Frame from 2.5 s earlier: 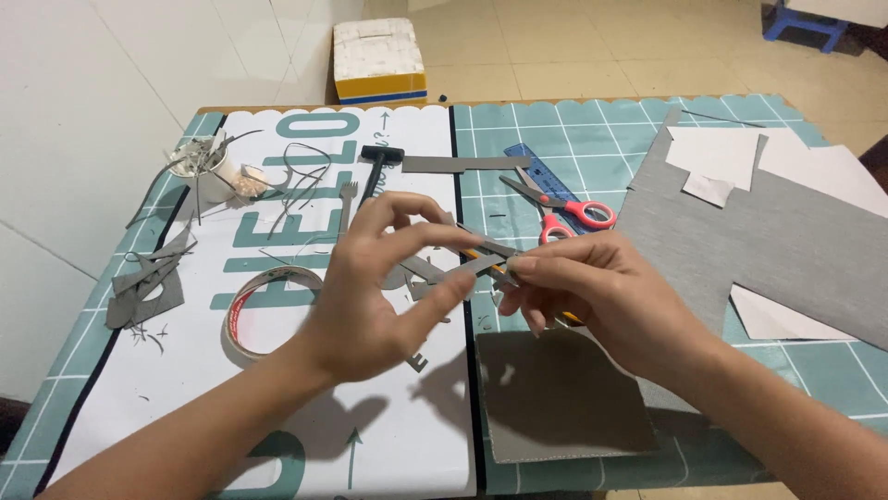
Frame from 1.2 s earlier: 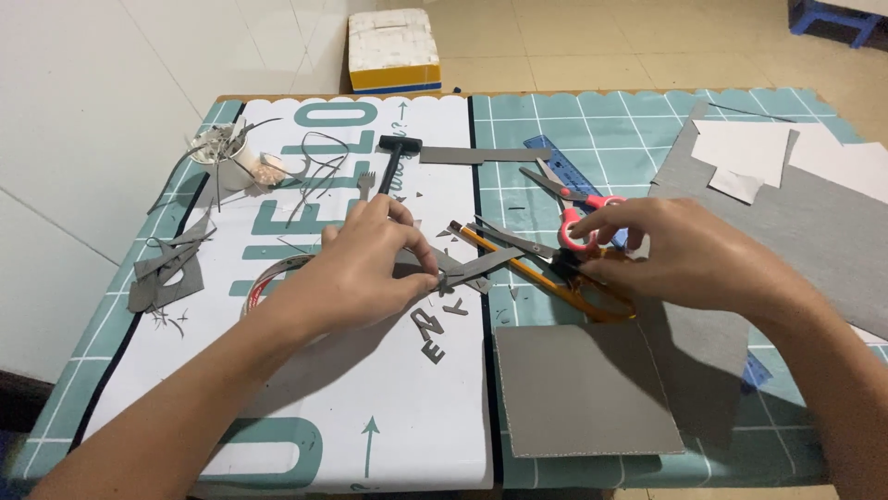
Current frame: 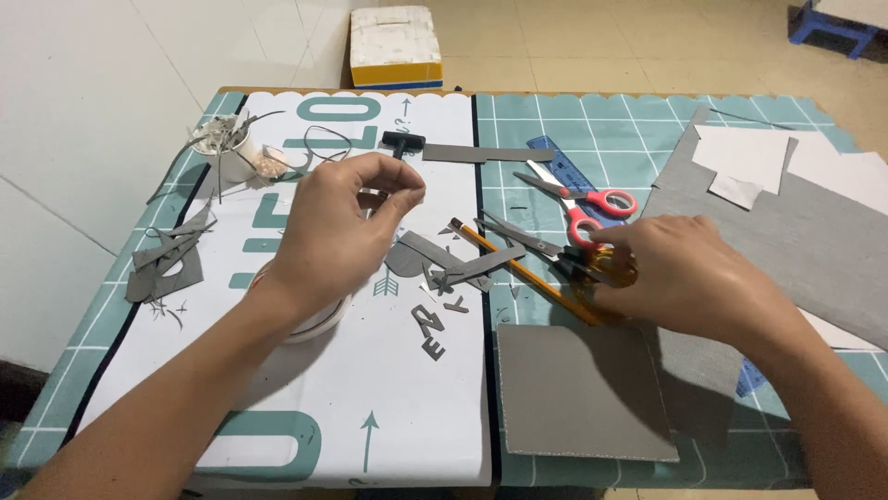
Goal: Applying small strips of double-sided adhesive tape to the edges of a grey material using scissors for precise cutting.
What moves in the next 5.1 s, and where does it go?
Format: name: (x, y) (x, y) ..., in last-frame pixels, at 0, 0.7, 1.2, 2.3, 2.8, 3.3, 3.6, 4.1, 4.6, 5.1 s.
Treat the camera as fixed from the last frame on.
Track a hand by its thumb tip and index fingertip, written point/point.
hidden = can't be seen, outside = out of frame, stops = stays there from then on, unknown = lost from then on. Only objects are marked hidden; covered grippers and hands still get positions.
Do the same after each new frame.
orange-handled scissors: (566, 260) (583, 263) (548, 227) (501, 234) (500, 235) (505, 237) (506, 235) (517, 222) (505, 236) (557, 222)
small piece of double-sided tape: hidden hidden (426, 185) (403, 166) (406, 165) (409, 165) hidden hidden hidden hidden
left hand: (418, 191)/(423, 191) (428, 189)/(428, 189) (427, 181)/(411, 151) (418, 192)/(366, 185) (411, 196)/(352, 186) (414, 188)/(351, 185) (418, 189)/(368, 178) (423, 172)/(416, 162) (427, 201)/(422, 193) (430, 224)/(432, 223)
right hand: (599, 290)/(587, 244) (624, 294)/(579, 219) (561, 253)/(569, 229) (524, 278)/(507, 211) (526, 276)/(508, 215) (527, 275)/(508, 219) (537, 271)/(508, 218) (543, 263)/(524, 208) (537, 274)/(514, 221) (569, 253)/(563, 226)

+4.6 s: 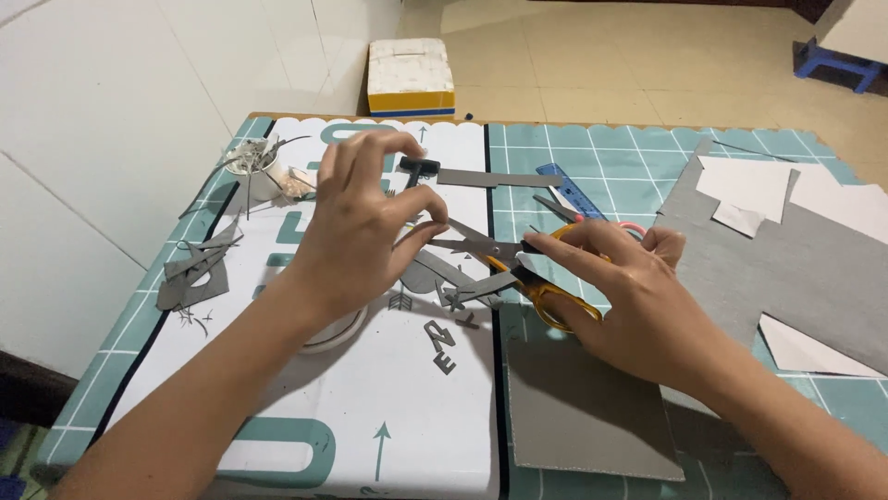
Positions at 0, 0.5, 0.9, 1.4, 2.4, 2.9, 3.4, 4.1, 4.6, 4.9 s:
orange-handled scissors: (516, 258) (565, 247) (565, 253) (570, 251) (584, 244) stops
small grey cut-out letter: hidden hidden hidden (449, 295) (524, 281) (531, 278) (532, 289) (535, 293) (534, 300) (525, 290)
small piece of double-sided tape: hidden hidden hidden hidden (466, 204) (499, 243) (535, 286) (538, 291) (536, 299) (527, 289)
left hand: (443, 223)/(438, 216) (444, 245)/(446, 244) (433, 294)/(483, 250) (437, 297)/(488, 232) (509, 294)/(473, 224) (520, 272)/(519, 291) (527, 291)/(528, 311) (528, 293)/(529, 312) (527, 298)/(525, 316) (516, 291)/(511, 297)
right hand: (546, 296)/(525, 244) (576, 276)/(571, 250) (577, 298)/(575, 251) (568, 259)/(565, 248) (530, 299)/(511, 273) (540, 292)/(527, 268) (535, 310)/(520, 285) (536, 316)/(524, 282) (536, 322)/(525, 286) (532, 329)/(513, 279)

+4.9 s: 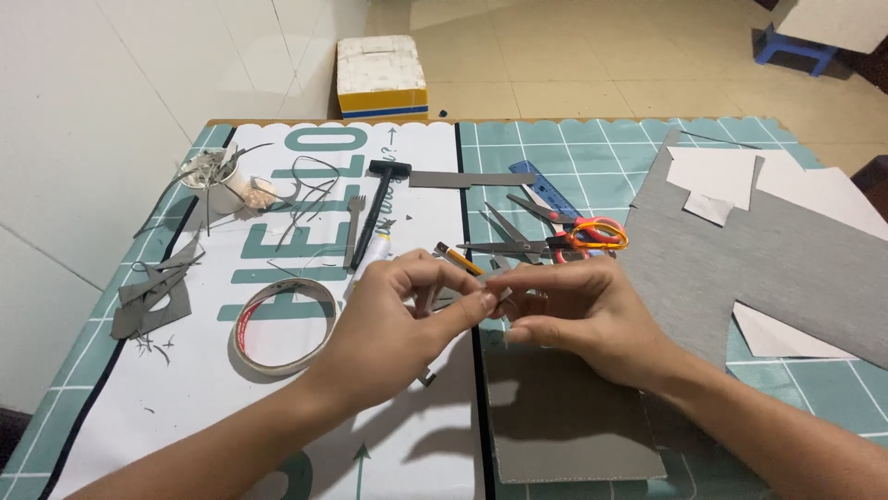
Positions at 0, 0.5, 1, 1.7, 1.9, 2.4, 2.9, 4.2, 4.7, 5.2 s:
small grey cut-out letter: (499, 296) (489, 294) (490, 301) (488, 292) (488, 293) (493, 279) (491, 281) (490, 294) (488, 303) (497, 284)
left hand: (490, 297)/(486, 304) (482, 293)/(478, 290) (484, 304)/(482, 307) (478, 298)/(477, 300) (477, 299)/(476, 301) (476, 274)/(476, 267) (480, 283)/(484, 278) (476, 297)/(483, 297) (472, 299)/(485, 299) (483, 294)/(486, 291)
right hand: (509, 335)/(487, 284) (505, 297)/(478, 290) (514, 303)/(491, 295) (504, 296)/(486, 297) (503, 298)/(483, 297) (515, 279)/(494, 276) (512, 273)/(485, 289) (491, 302)/(483, 322) (492, 302)/(478, 334) (507, 279)/(487, 295)

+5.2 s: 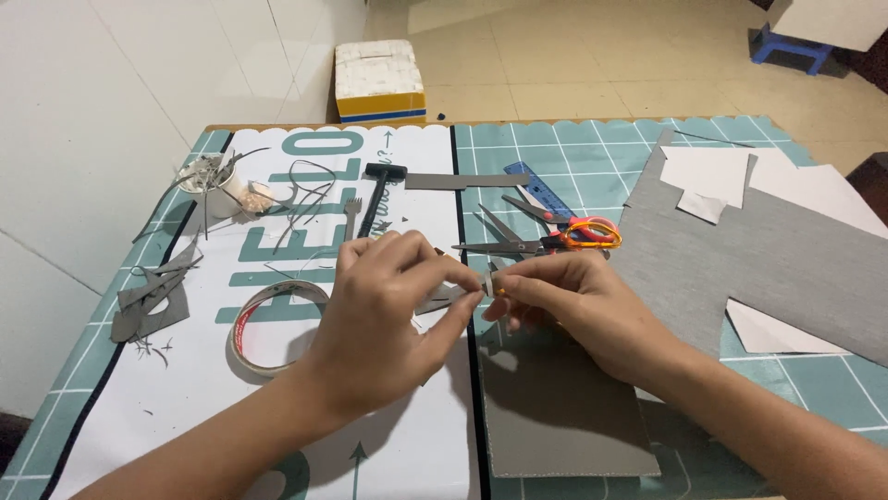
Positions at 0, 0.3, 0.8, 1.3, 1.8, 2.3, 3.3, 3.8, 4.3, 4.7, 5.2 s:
left hand: (475, 297)/(478, 293) (478, 305)/(472, 303) (476, 292)/(475, 275) (476, 289)/(474, 301) (478, 293)/(475, 305) (479, 286)/(478, 287) (485, 295)/(485, 305) (482, 302)/(481, 310) (495, 308)/(492, 302) (478, 299)/(480, 300) (480, 303)/(483, 309)

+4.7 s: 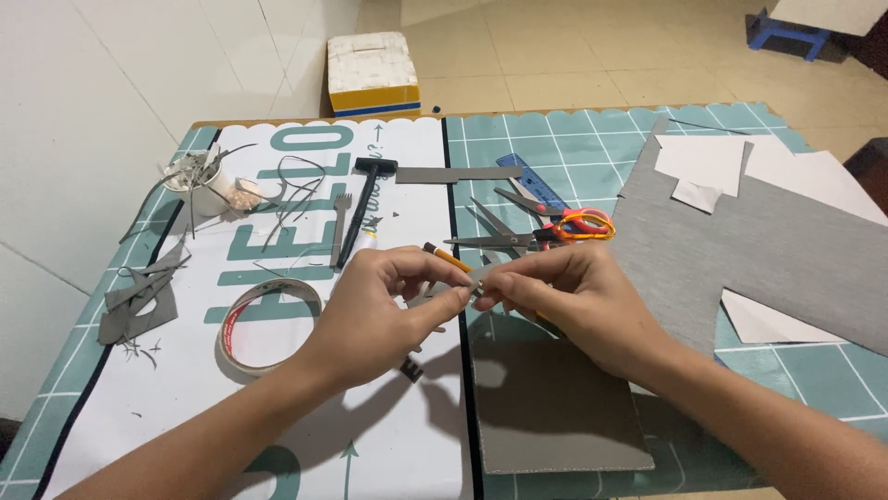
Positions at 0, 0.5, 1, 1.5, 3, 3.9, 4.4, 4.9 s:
small grey cut-out letter: (476, 290) (478, 293) (483, 281) (481, 285) (479, 280) (493, 254) (486, 260) (481, 271)
left hand: (470, 293)/(471, 294) (471, 297)/(475, 303) (474, 293)/(478, 282) (471, 290)/(474, 284) (469, 289)/(474, 280) (422, 259)/(422, 266) (462, 285)/(458, 252) (473, 287)/(464, 269)
right hand: (494, 277)/(475, 299) (488, 287)/(473, 302) (498, 273)/(488, 292) (492, 294)/(492, 301) (487, 289)/(486, 292) (510, 249)/(511, 286) (504, 257)/(503, 282) (502, 263)/(495, 278)

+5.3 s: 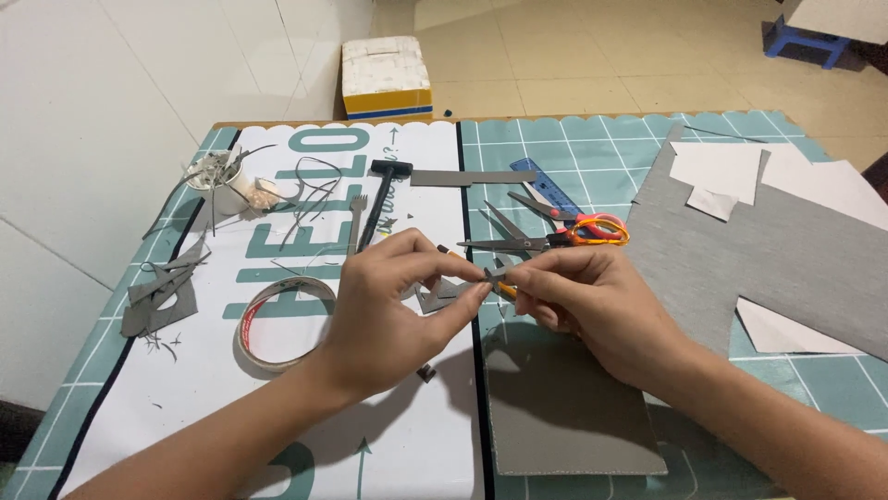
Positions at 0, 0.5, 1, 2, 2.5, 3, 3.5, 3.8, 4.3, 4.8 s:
small grey cut-out letter: (494, 278) (499, 273) (498, 275) (487, 282) (485, 286) stops
left hand: (489, 288)/(483, 277) (483, 284)/(495, 279) (486, 287)/(497, 281) (477, 283)/(486, 288) (474, 288)/(483, 291) (475, 293)/(482, 303) (467, 287)/(479, 294) (473, 292)/(482, 298) stops
right hand: (512, 271)/(509, 297) (524, 266)/(517, 286) (520, 269)/(519, 297) (503, 298)/(494, 285) (502, 299)/(492, 285) (504, 310)/(498, 285) (508, 294)/(505, 281) (504, 303)/(503, 291) (508, 309)/(509, 294) (511, 302)/(492, 288)

